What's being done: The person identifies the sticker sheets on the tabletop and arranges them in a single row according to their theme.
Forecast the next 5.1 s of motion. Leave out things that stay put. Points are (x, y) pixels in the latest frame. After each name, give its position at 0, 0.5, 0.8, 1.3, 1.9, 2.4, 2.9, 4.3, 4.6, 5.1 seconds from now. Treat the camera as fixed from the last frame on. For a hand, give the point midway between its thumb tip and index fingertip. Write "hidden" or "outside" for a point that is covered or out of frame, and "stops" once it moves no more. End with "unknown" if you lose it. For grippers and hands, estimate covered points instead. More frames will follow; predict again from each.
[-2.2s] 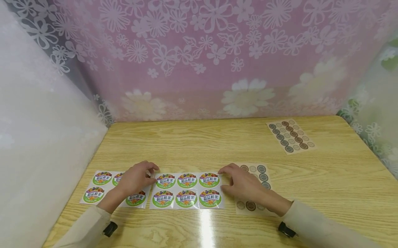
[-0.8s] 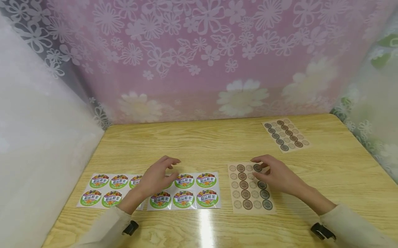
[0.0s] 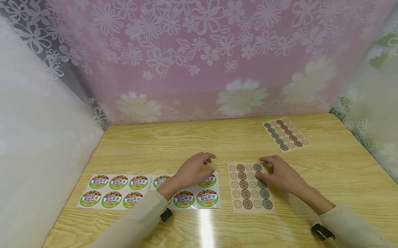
brown sheet of round stickers: (251, 187) (251, 187) (251, 187) (251, 187) (250, 187) (249, 188) (243, 189) stops
left hand: (219, 164) (234, 164) (234, 167) (235, 168) (237, 168) (237, 165) (230, 165) (231, 154) (239, 147) (252, 140)
right hand: (261, 166) (260, 168) (260, 169) (259, 171) (259, 169) (261, 165) (256, 164) (260, 153) (275, 140) (291, 123)

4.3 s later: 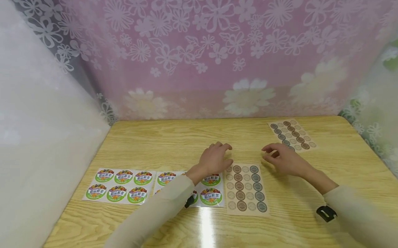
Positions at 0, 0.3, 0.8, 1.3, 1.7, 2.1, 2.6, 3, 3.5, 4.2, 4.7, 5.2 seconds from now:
brown sheet of round stickers: (292, 136) (292, 136) (292, 136) (290, 135) (289, 136) (287, 138) (272, 143) stops
left hand: (236, 154) (245, 147) (258, 141) (262, 138) (267, 138) (264, 137) (259, 133) stops
right hand: (266, 154) (282, 141) (298, 124) (296, 120) (294, 119) (289, 122) (276, 128) stops

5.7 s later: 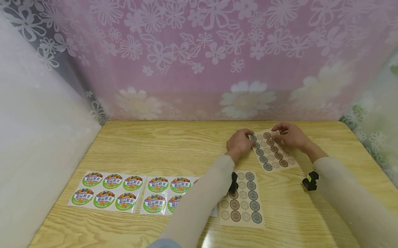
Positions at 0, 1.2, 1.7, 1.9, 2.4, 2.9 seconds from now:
brown sheet of round stickers: (271, 150) (286, 191) (288, 197) stops
left hand: (259, 138) (269, 166) (271, 172) (271, 172) (270, 174) (269, 176)
right hand: (276, 134) (295, 170) (295, 175) (294, 175) (291, 178) (289, 181)

